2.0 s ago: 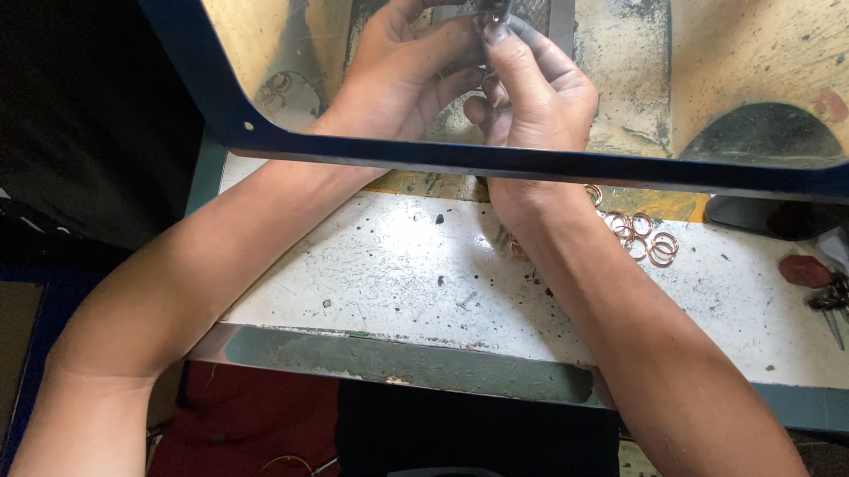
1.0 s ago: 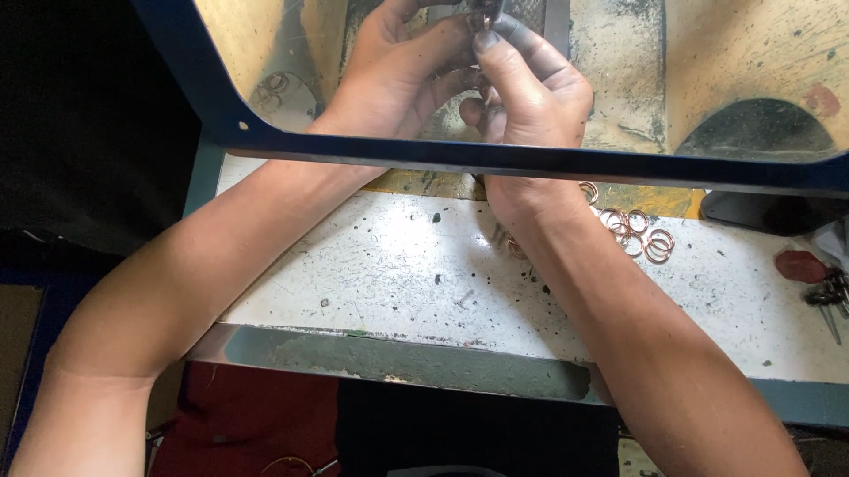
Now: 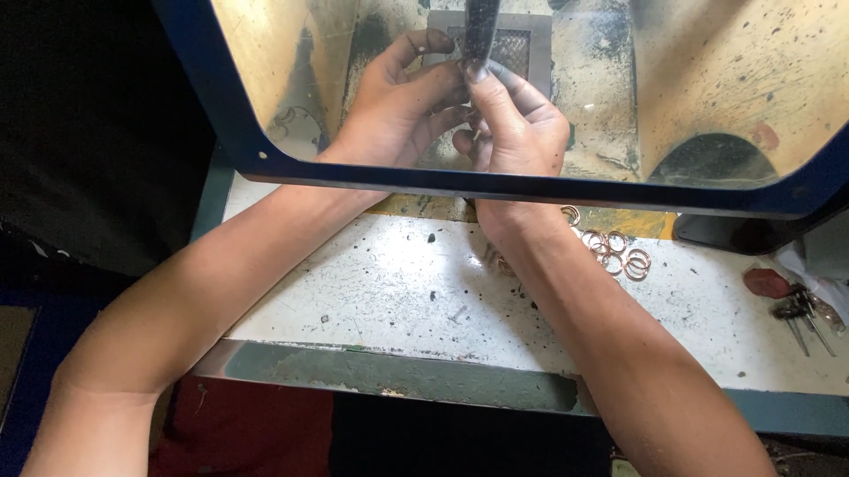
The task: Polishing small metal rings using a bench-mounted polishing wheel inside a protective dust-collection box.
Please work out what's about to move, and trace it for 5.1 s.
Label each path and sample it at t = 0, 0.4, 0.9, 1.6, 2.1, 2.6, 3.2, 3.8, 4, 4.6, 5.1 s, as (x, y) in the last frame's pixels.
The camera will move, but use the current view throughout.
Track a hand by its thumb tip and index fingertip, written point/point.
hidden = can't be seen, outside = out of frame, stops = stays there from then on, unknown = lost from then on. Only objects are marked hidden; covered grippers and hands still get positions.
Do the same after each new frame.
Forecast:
small metal ring: (470, 69) (469, 68) (467, 65) (467, 67) (462, 68) (474, 66) (458, 67) (467, 69) (455, 59) (466, 70) (459, 69)
left hand: (467, 68)/(446, 50) (467, 68)/(443, 52) (468, 66)/(449, 50) (467, 68)/(443, 50) (460, 72)/(430, 43) (471, 68)/(436, 42) (456, 64)/(428, 33) (470, 66)/(424, 41) (460, 62)/(415, 44) (454, 69)/(443, 50) (446, 67)/(453, 55)

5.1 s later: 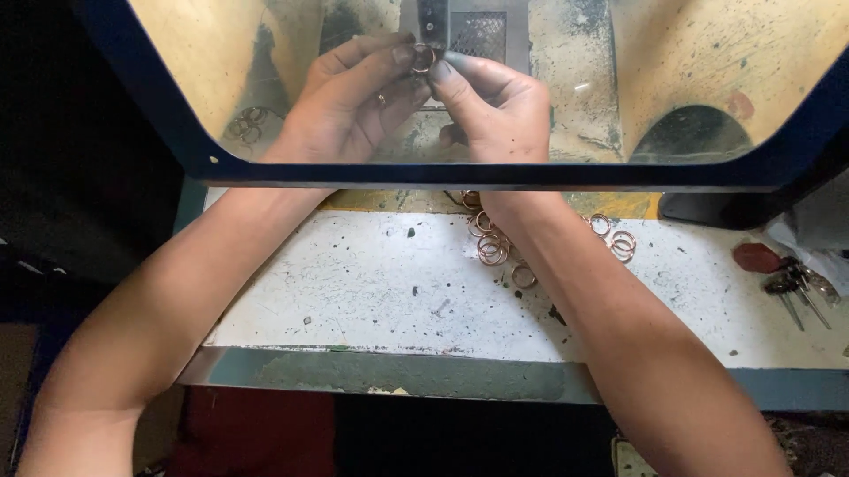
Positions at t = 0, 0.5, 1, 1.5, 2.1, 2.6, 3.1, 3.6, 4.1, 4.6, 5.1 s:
small metal ring: (422, 58) (427, 55) (433, 56) (430, 56) (428, 62) (432, 73) (425, 72) (436, 54) stops
left hand: (407, 58)/(415, 45) (416, 53)/(416, 27) (418, 54)/(408, 48) (413, 61)/(406, 61) (415, 67)/(421, 49) (427, 65)/(418, 53) (422, 60)/(410, 46) (421, 54)/(418, 49) (425, 58)/(426, 48) stops
right hand: (431, 65)/(426, 59) (422, 59)/(419, 43) (440, 52)/(425, 50) (441, 56)/(429, 58) (424, 67)/(427, 51) (444, 54)/(445, 85) (434, 64)/(427, 64) (444, 54)/(429, 55) (447, 55)/(434, 53) (442, 60)/(432, 61) (439, 62)/(430, 51)

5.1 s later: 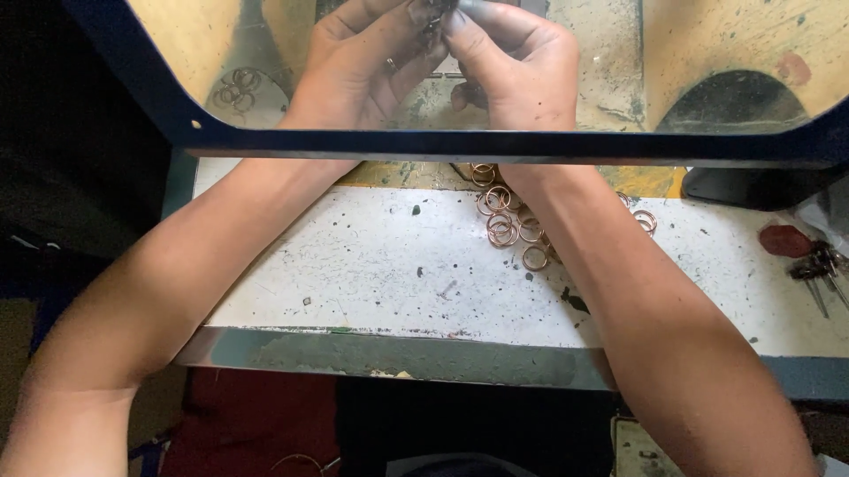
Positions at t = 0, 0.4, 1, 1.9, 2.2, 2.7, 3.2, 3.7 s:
left hand: (427, 13)/outside (422, 6)/outside (436, 16)/(438, 16) (422, 4)/outside stops
right hand: (445, 13)/(434, 3) (441, 6)/(425, 2) (455, 3)/(444, 18) (447, 9)/(432, 6) (441, 9)/(425, 8) (452, 11)/(435, 13) (452, 6)/(439, 15) (449, 5)/(437, 8)

